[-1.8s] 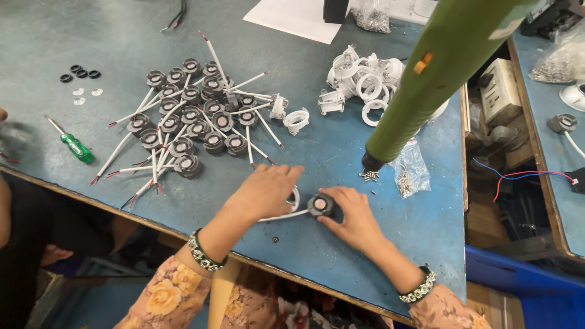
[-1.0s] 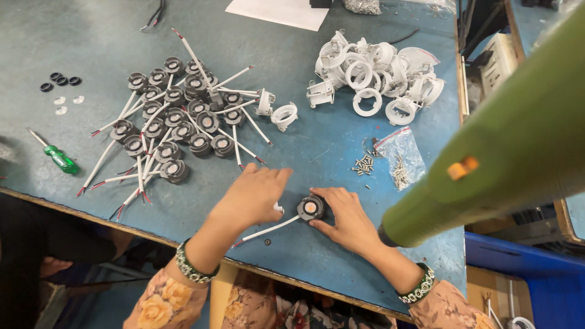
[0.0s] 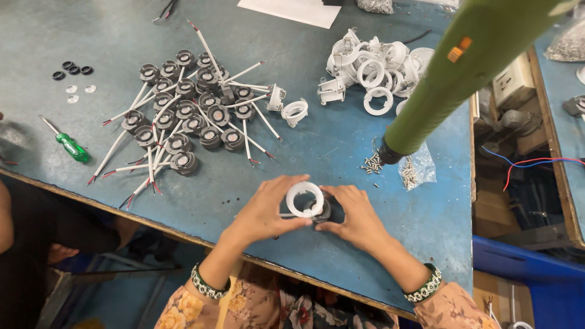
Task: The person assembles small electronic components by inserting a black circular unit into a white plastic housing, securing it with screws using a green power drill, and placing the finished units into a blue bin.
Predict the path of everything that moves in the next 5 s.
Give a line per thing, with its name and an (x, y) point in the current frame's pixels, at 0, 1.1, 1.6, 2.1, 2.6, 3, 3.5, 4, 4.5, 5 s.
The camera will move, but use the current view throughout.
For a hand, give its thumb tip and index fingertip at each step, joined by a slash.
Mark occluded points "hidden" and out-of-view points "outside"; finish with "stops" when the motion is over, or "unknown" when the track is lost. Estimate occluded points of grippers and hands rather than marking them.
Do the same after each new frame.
black circular unit with white cable: (323, 209) (316, 209) (318, 205) (318, 205) (318, 205) (318, 205) (318, 205) (314, 238) stops
white plastic ring housing: (304, 199) (316, 205) (316, 205) (316, 205) (316, 205) (316, 205) (316, 205) (311, 226) stops
left hand: (307, 225)/(305, 177) (315, 224)/(315, 185) (287, 168)/(298, 151) (303, 161)/(311, 155) (307, 168)/(313, 166) (308, 167)/(314, 166) (300, 221)/(293, 185) (311, 248)/(306, 218) (311, 248)/(310, 210) (316, 250)/(308, 209)
right hand: (319, 229)/(321, 188) (322, 219)/(319, 183) (334, 183)/(323, 171) (325, 161)/(314, 156) (327, 166)/(317, 163) (327, 162)/(318, 160) (350, 203)/(346, 189) (319, 252)/(322, 214) (314, 252)/(325, 216) (324, 244)/(329, 209)

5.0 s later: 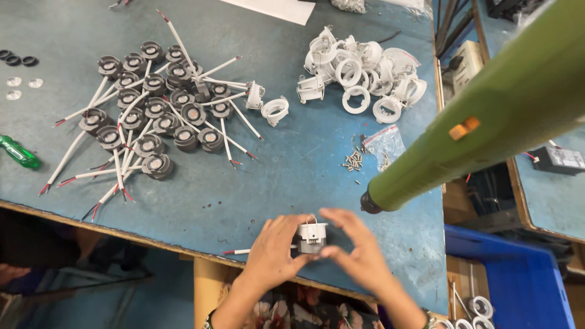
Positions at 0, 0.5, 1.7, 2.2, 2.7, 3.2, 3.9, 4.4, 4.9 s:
black circular unit with white cable: (311, 247) (316, 250) (324, 246) (327, 245) (331, 246) (332, 244) (332, 246) (331, 244) (397, 279)
white plastic ring housing: (312, 232) (319, 237) (320, 232) (323, 231) (328, 234) (329, 232) (328, 233) (327, 232) (394, 256)
green power drill: (475, 123) (475, 123) (475, 123) (448, 199) (418, 241) (405, 235) (373, 230) (354, 216) (431, 162)
left hand: (317, 256)/(308, 215) (325, 265)/(329, 222) (332, 261)/(327, 215) (332, 251)/(330, 212) (335, 249)/(338, 221) (335, 249)/(338, 220) (337, 247)/(336, 218) (335, 247)/(338, 220) (390, 307)/(381, 239)
right hand: (324, 250)/(326, 215) (363, 190)/(358, 184) (393, 197)/(400, 186) (481, 223)/(445, 196) (515, 314)/(456, 249) (515, 293)/(446, 243) (431, 248)/(445, 249) (461, 237)/(432, 196) (406, 290)/(397, 244)

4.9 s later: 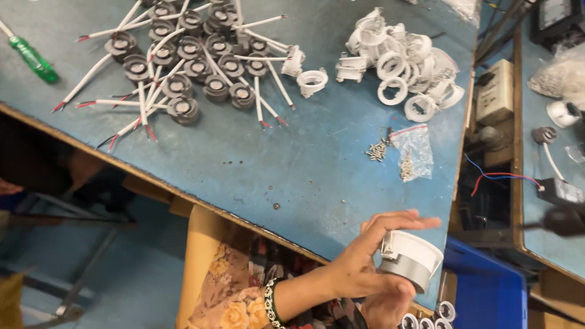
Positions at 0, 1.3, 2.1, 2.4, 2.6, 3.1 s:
black circular unit with white cable: (405, 271) (334, 248) (331, 244) (330, 243) (332, 244) (336, 244)
white plastic ring housing: (412, 249) (338, 234) (337, 231) stops
left hand: (410, 294)/(408, 230) (339, 258)/(343, 223) (345, 258)/(344, 222) (343, 259)/(344, 217) (340, 262)/(342, 216) (334, 248)/(340, 208)
right hand: (411, 283)/(403, 240) (380, 169)/(383, 165) (347, 239)/(349, 230) (345, 242)/(346, 234) (348, 246)/(347, 235) (362, 232)/(362, 215)

